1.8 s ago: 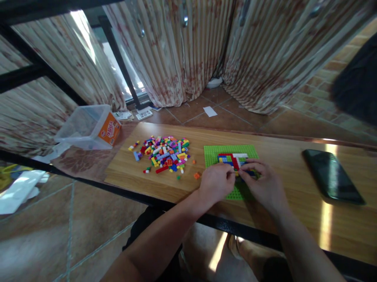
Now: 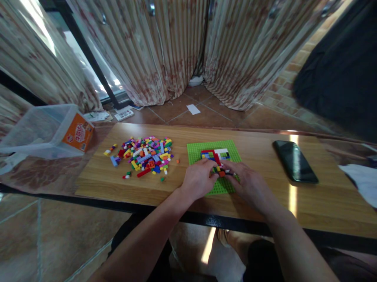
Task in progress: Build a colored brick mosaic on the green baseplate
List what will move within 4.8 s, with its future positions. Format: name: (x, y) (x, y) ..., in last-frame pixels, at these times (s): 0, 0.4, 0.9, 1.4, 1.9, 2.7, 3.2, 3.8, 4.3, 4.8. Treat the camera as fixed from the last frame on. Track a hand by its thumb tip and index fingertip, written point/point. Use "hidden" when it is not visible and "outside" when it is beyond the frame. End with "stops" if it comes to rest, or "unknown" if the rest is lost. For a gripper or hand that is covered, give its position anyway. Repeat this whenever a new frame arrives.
left hand: (217, 175)/(217, 168) (219, 175)/(219, 173) (220, 176)/(219, 174) (222, 176)/(222, 173) (222, 175)/(221, 170) (216, 177)/(220, 169) (214, 178)/(220, 170) (214, 177)/(220, 171) (213, 171)/(221, 166) (182, 158)/(189, 155)
right hand: (226, 174)/(219, 163) (228, 173)/(223, 168) (232, 171)/(227, 167) (230, 167)/(231, 162) (224, 168)/(230, 162) (232, 162)/(229, 160) (221, 170)/(227, 161) (224, 167)/(229, 159) (232, 159)/(227, 159) (234, 159)/(232, 158)

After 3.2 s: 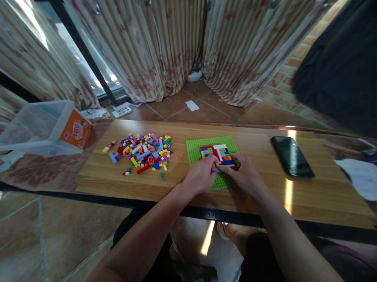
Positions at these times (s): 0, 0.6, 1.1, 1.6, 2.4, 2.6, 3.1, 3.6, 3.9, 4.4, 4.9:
left hand: (213, 173)/(218, 165) (213, 172)/(218, 166) (212, 166)/(220, 162) (181, 154)/(188, 151) (137, 137)/(142, 134) (142, 140)/(148, 138) (149, 144)/(154, 143) (195, 158)/(200, 155) (208, 159)/(208, 147) (220, 160)/(210, 145) (218, 160)/(209, 142)
right hand: (220, 165)/(225, 156) (223, 162)/(228, 155) (231, 155)/(226, 155) (232, 155)/(231, 154) (172, 163)/(167, 159) (170, 155)/(164, 148) (167, 151)/(163, 152) (227, 159)/(224, 159) (231, 164)/(227, 164) (228, 163)/(225, 165) (227, 163)/(225, 165)

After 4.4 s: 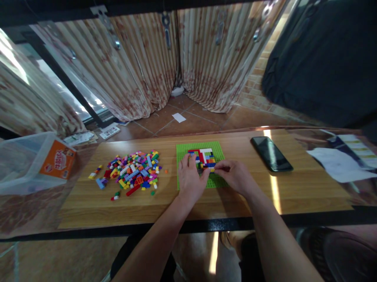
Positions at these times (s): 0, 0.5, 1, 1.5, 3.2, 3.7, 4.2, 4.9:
left hand: (207, 169)/(196, 156) (206, 169)/(194, 153) (204, 169)/(192, 153) (201, 179)/(193, 157) (173, 201)/(174, 202) (173, 200)/(174, 202) (164, 203)/(169, 202) (112, 166)/(111, 160)
right hand: (216, 171)/(213, 172) (215, 170)/(213, 173) (218, 172)/(215, 167) (218, 172)/(211, 159) unknown

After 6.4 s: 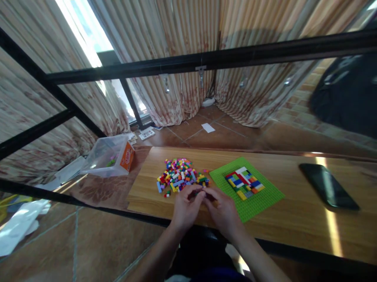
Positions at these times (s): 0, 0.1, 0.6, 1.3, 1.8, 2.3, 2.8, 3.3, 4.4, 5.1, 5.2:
small purple brick: hidden hidden (224, 233) (237, 223) (259, 201) (249, 191) (251, 191) (247, 187) (247, 189) (251, 193) (251, 193)
small lime green brick: hidden hidden hidden (224, 222) hidden hidden hidden hidden hidden (198, 204) (201, 205)
left hand: (203, 194)/(203, 188) (210, 201)/(210, 200) (228, 234)/(223, 232) (222, 212)/(228, 216) (209, 198)/(208, 195) (209, 200)/(209, 197) (209, 200)/(209, 197) (210, 200)/(210, 196) (209, 199)/(210, 197) (197, 193)/(205, 193) (196, 192)/(207, 193)
right hand: (203, 197)/(197, 192) (208, 206)/(202, 202) (221, 237)/(218, 238) (242, 229)/(237, 218) (259, 203)/(258, 200) (250, 191)/(250, 191) (254, 190)/(256, 191) (250, 185)/(260, 188) (248, 187)/(257, 191) (256, 198)/(252, 198) (239, 207)/(235, 204)

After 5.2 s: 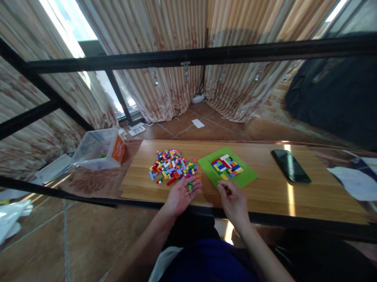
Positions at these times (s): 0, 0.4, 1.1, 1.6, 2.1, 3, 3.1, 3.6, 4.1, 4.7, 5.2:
small lime green brick: (190, 188) (192, 189) (196, 191) (219, 188) (232, 175) (228, 171) (229, 170) (228, 170) hidden hidden hidden
small dark green brick: (191, 184) hidden hidden hidden hidden (183, 179) (184, 179) (184, 179) (186, 181) (188, 182) (187, 184)
left hand: (185, 177)/(195, 178) (183, 180)/(194, 180) (198, 190)/(196, 192) (186, 182)/(186, 186) (184, 181)/(183, 182) (184, 181)/(183, 181) (184, 181)/(183, 181) (184, 181)/(183, 181) (184, 181)/(185, 181) (186, 184)/(189, 184) (186, 184)/(188, 186)
right hand: (221, 185)/(218, 184) (189, 194)/(186, 192) (195, 191)/(195, 190) (219, 189)/(217, 186) (234, 176)/(234, 176) (228, 171)/(230, 170) (229, 170)/(230, 170) (230, 168)/(229, 170) (236, 173)/(233, 174) (194, 186)/(188, 182) (187, 185)/(182, 184)

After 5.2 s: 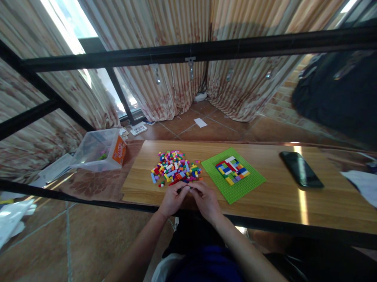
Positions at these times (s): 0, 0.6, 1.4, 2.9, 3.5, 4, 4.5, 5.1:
small dark green brick: (190, 187) (228, 178) (235, 174) (234, 176) (235, 174) hidden hidden hidden
left hand: (189, 188)/(191, 190) (190, 188)/(191, 192) (191, 188)/(192, 192) (191, 189)/(192, 192) (192, 189)/(192, 192) (192, 189)/(192, 192) (184, 189)/(190, 183) (186, 185)/(190, 182)
right hand: (191, 189)/(186, 187) (230, 180)/(229, 179) (237, 176)/(235, 175) (235, 175)/(233, 176) (237, 175)/(235, 175) (239, 176)/(236, 176) (228, 191)/(223, 190) (198, 171)/(194, 168)

